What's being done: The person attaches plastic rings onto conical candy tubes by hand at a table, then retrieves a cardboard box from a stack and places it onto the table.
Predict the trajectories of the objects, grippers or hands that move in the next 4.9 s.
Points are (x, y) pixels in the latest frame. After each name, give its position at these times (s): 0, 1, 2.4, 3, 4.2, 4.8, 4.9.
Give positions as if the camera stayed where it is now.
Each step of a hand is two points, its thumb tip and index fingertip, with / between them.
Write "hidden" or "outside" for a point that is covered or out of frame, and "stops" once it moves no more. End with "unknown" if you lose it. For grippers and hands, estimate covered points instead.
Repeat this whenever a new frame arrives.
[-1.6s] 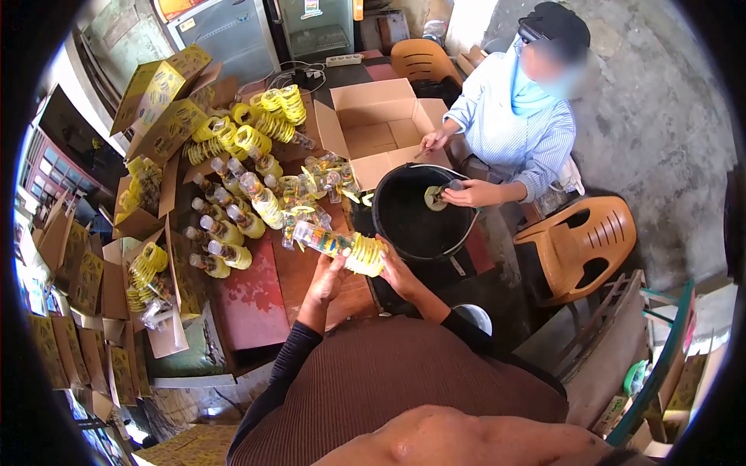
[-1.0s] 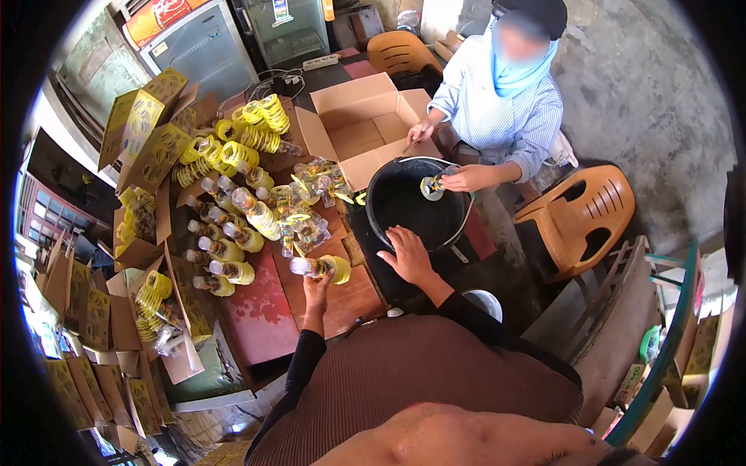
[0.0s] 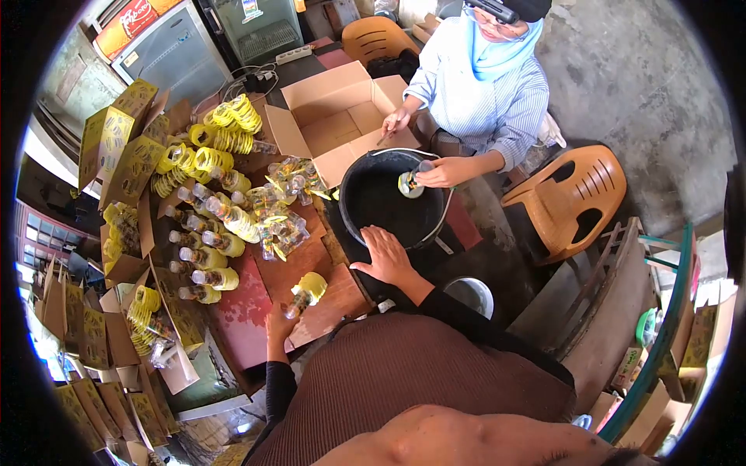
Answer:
stack of clear plastic cups with yellow rims: (304, 295) (348, 248) (358, 242) (357, 241) (273, 269) (301, 251) (321, 250)
left hand: (299, 314)/(286, 300) (347, 282)/(341, 256) (360, 267)/(345, 243) (360, 267)/(345, 243) (278, 290)/(262, 280) (304, 279)/(293, 262) (316, 280)/(307, 260)

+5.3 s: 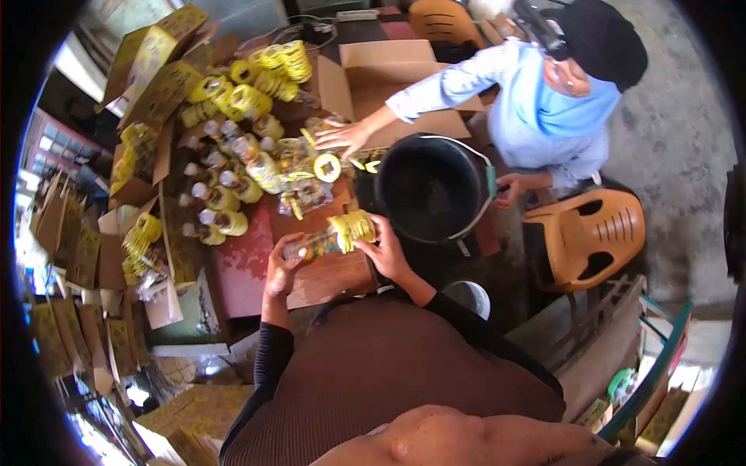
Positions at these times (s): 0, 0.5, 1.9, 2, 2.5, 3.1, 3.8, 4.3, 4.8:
stack of clear plastic cups with yellow rims: (331, 238) (278, 261) (335, 232) (338, 234) (308, 222) (315, 230) (312, 231) (246, 225) (245, 214)
left hand: (307, 249)/(303, 232) (263, 258)/(261, 251) (307, 197)/(327, 193) (309, 202)/(323, 197) (281, 203)/(280, 194) (294, 214)/(281, 204) (295, 220)/(281, 210) (247, 214)/(233, 216) (252, 211)/(231, 211)
right hand: (356, 238)/(367, 214) (344, 223)/(346, 202) (352, 231)/(354, 193) (348, 227)/(345, 191) (364, 230)/(368, 223) (360, 231)/(372, 226) (356, 237)/(370, 226) (389, 232)/(398, 217) (388, 239)/(398, 216)

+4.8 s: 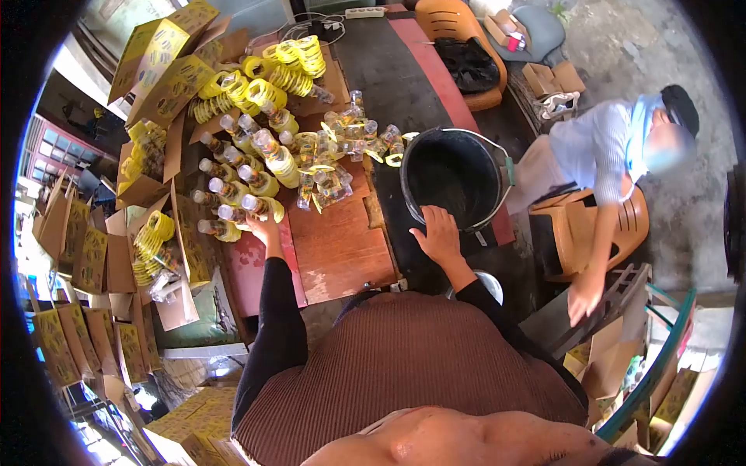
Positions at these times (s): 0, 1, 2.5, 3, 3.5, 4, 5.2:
stack of clear plastic cups with yellow rims: hidden (320, 189) (349, 238) (353, 257) (331, 268) (322, 260) (342, 249)
clear plastic cup with yellow rim: hidden (343, 218) (366, 209) hidden hidden hidden hidden
left hand: (269, 206)/(247, 207) (320, 186)/(303, 184) (322, 239)/(340, 235) (336, 254)/(353, 252) (343, 281)/(337, 268) (338, 270)/(326, 257) (356, 258)/(348, 245)
right hand: (415, 228)/(425, 205) (413, 228)/(425, 203) (390, 237)/(397, 184) (347, 256)/(346, 218) (314, 224)/(313, 215) (325, 189)/(325, 161) (336, 212)/(332, 207)

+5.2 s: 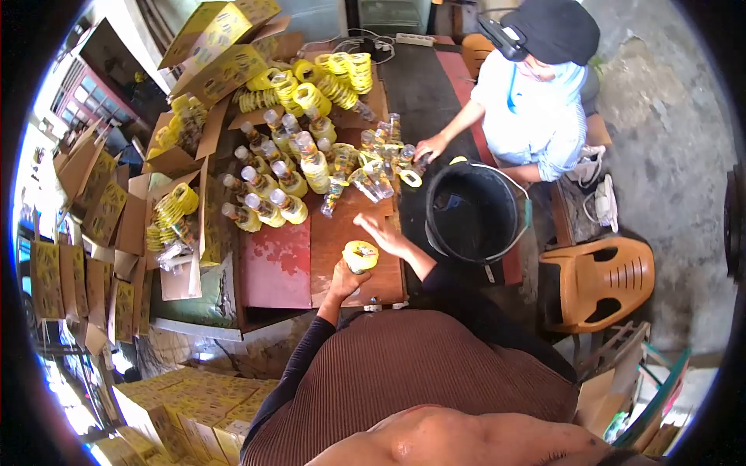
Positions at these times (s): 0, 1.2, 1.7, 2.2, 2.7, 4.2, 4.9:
stack of clear plastic cups with yellow rims: (359, 259) (389, 244) (377, 250) (349, 282) (335, 295) (341, 269) (326, 291)
clear plastic cup with yellow rim: (380, 183) (397, 222) (395, 227) hidden hidden hidden hidden
left hand: (370, 270)/(366, 256) (400, 254)/(396, 233) (388, 256)/(383, 234) (363, 288)/(355, 275) (351, 297)/(341, 286) (357, 271)/(349, 253) (342, 296)/(330, 283)
right hand: (361, 223)/(357, 217) (398, 245)/(402, 220) (423, 222)/(440, 178) (353, 220)/(355, 210) (363, 200)/(369, 185) (346, 283)/(339, 244) (334, 194)/(336, 187)

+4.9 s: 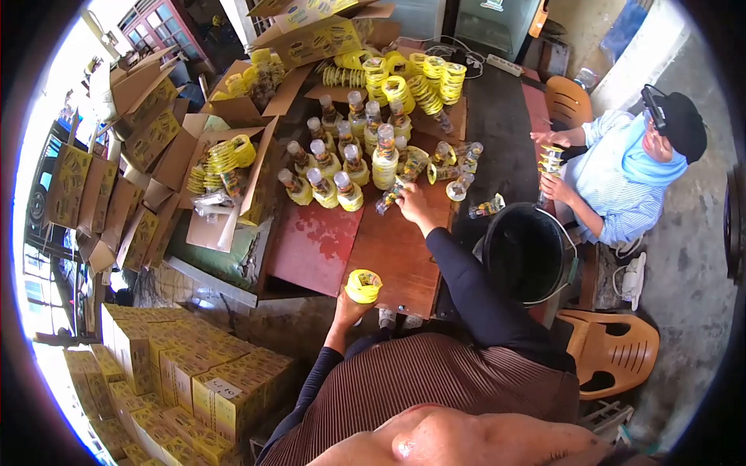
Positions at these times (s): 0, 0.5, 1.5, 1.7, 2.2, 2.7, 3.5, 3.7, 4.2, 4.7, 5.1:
stack of clear plastic cups with yellow rims: (362, 288) (385, 264) (404, 273) (392, 269) (390, 266) (426, 251) (385, 267) (376, 277) (375, 271) (411, 257) (428, 251)
clear plastic cup with yellow rim: (392, 197) (416, 223) hidden hidden hidden hidden hidden hidden hidden hidden hidden
clear plastic cup with yellow rim: hidden (436, 225) (436, 225) (431, 221) (416, 210) (435, 228) hidden hidden hidden hidden hidden
clear plastic cup with yellow rim: (459, 186) (459, 186) (459, 186) (459, 186) (459, 186) (459, 186) (461, 182) (451, 199) (429, 236) (433, 234) hidden
left hand: (377, 297)/(369, 281) (395, 279)/(389, 264) (410, 287)/(405, 273) (402, 284)/(399, 272) (401, 282)/(395, 267) (433, 267)/(433, 250) (397, 283)/(392, 270) (388, 292)/(382, 280) (388, 287)/(383, 273) (416, 274)/(414, 261) (430, 271)/(431, 256)
right hand: (397, 195)/(400, 188) (437, 214)/(438, 211) (408, 244)/(398, 240) (411, 212)/(419, 195) (419, 204)/(435, 187) (468, 231)/(485, 204) (440, 185)/(452, 169) (451, 183)/(463, 167) (435, 226)/(452, 206) (437, 231)/(439, 220) (523, 214)/(552, 197)

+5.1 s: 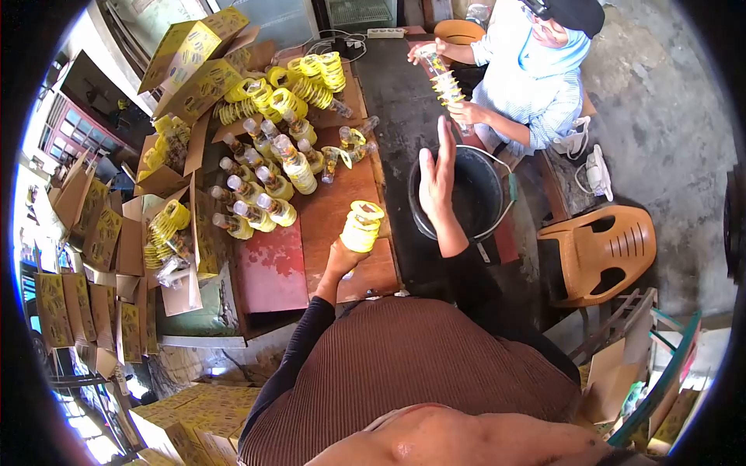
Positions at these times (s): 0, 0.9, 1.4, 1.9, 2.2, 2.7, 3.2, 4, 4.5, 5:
stack of clear plastic cups with yellow rims: (360, 230) (323, 235) (335, 198) (340, 229) (316, 239) (318, 240) (327, 259) (321, 260) (339, 227) (353, 230)
clear plastic cup with yellow rim: hidden hidden hidden hidden (348, 152) (348, 152) (348, 152) (335, 161) (335, 190) hidden
left hand: (370, 247)/(365, 232) (320, 257)/(311, 238) (319, 205)/(316, 194) (323, 247)/(324, 233) (306, 266)/(302, 253) (312, 268)/(305, 258) (335, 268)/(327, 264) (329, 268)/(321, 266) (348, 245)/(336, 227) (364, 247)/(353, 230)
right hand: (411, 154)/(431, 125) (352, 231)/(355, 220) (403, 250)/(401, 244) (369, 213)/(367, 207) (337, 217)/(332, 214) (328, 225)/(327, 217) (321, 217)/(319, 213) (339, 167)/(342, 153) (345, 194)/(341, 172) (353, 228)/(349, 200)

